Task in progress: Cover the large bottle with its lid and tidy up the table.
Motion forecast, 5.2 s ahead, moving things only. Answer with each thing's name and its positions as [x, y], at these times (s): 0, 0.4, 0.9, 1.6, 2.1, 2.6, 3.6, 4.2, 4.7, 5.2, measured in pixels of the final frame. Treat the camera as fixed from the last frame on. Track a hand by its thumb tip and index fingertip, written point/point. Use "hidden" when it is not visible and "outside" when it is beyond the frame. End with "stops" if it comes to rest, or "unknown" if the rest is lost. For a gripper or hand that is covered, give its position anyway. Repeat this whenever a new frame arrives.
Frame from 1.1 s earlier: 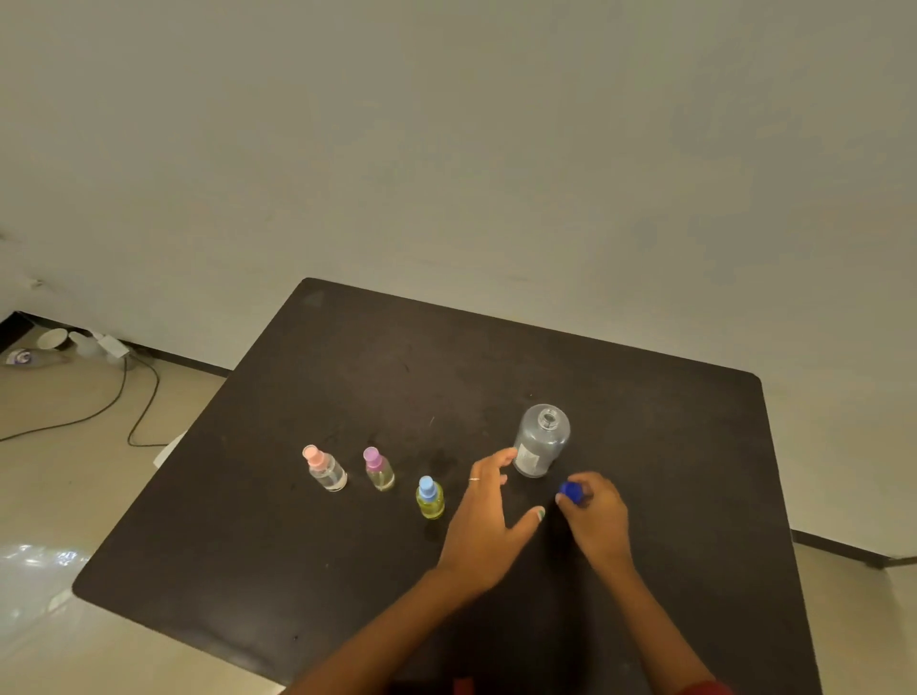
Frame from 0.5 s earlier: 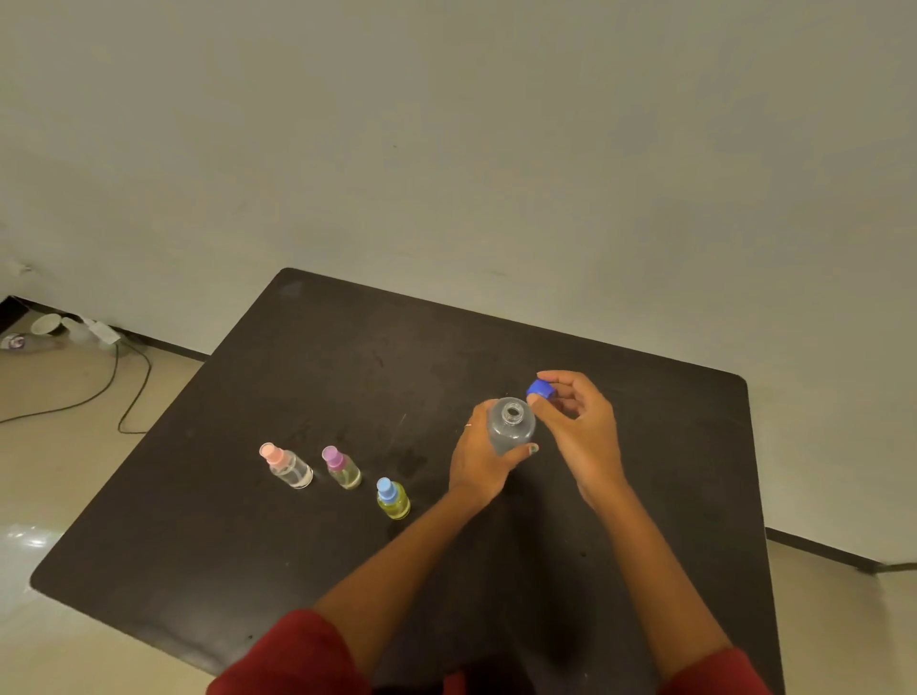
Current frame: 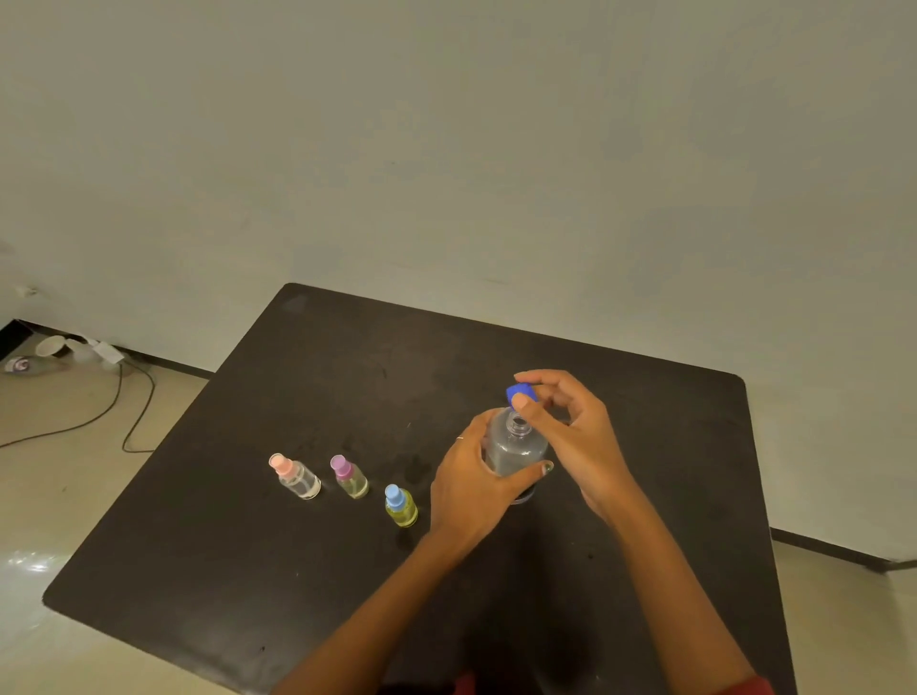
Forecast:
large clear plastic bottle: [514, 449] [498, 448] [500, 443] [496, 444] [499, 445] [510, 460] [515, 467] [518, 486] [522, 513] [479, 512]
dark blue bottle cap: [520, 394] [510, 404] [515, 410] [519, 421] [521, 424] [529, 442] [539, 442] [531, 455] [531, 483] [484, 492]
left hand: [549, 464]/[516, 417] [540, 466]/[505, 403] [541, 464]/[505, 400] [542, 478]/[507, 405] [543, 475]/[505, 402] [550, 489]/[512, 418] [552, 505]/[526, 427] [549, 511]/[525, 447] [555, 553]/[498, 454] [415, 555]/[387, 525]
right hand: [516, 399]/[518, 377] [503, 414]/[502, 377] [497, 425]/[487, 363] [515, 426]/[494, 407] [516, 435]/[488, 405] [491, 419]/[543, 434] [493, 435]/[547, 431] [512, 537]/[519, 435] [503, 538]/[517, 479] [457, 548]/[480, 484]

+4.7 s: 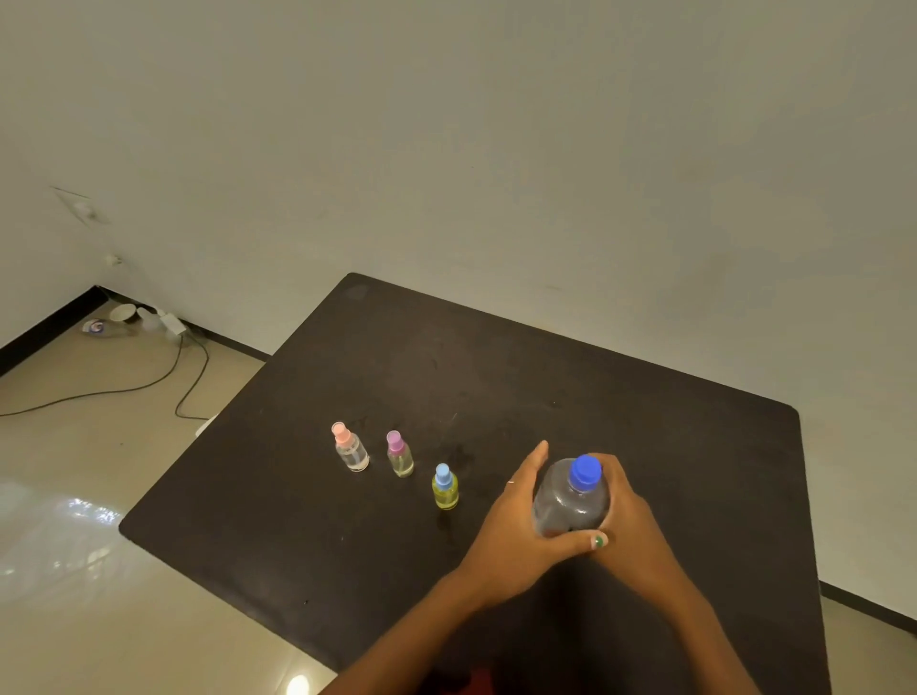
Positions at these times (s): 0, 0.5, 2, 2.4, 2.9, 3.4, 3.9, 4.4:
large clear plastic bottle: [569, 502] [522, 500] [528, 466] stops
dark blue bottle cap: [585, 470] [532, 479] [541, 443] stops
small yellow bottle with light blue cap: [446, 486] [446, 486] [476, 446] stops
small bottle with purple cap: [400, 453] [400, 453] [400, 453] [400, 453] [400, 453] [396, 451] [426, 423] [435, 425]
small clear bottle with peach cap: [350, 446] [350, 446] [350, 446] [350, 446] [350, 446] [347, 446] [380, 420] [401, 415]
left hand: [602, 540]/[550, 445] [455, 534]/[429, 504] [485, 468]/[484, 440] [482, 481]/[465, 438] [360, 508]/[346, 489] [359, 464]/[347, 431] [390, 434]/[385, 412] [408, 430]/[406, 404]
right hand: [548, 524]/[566, 470] [497, 531]/[526, 474] [503, 489]/[546, 437] [510, 509]/[570, 463] [425, 508]/[434, 500] [385, 459]/[394, 436] [422, 422]/[428, 412] [432, 421]/[436, 403]

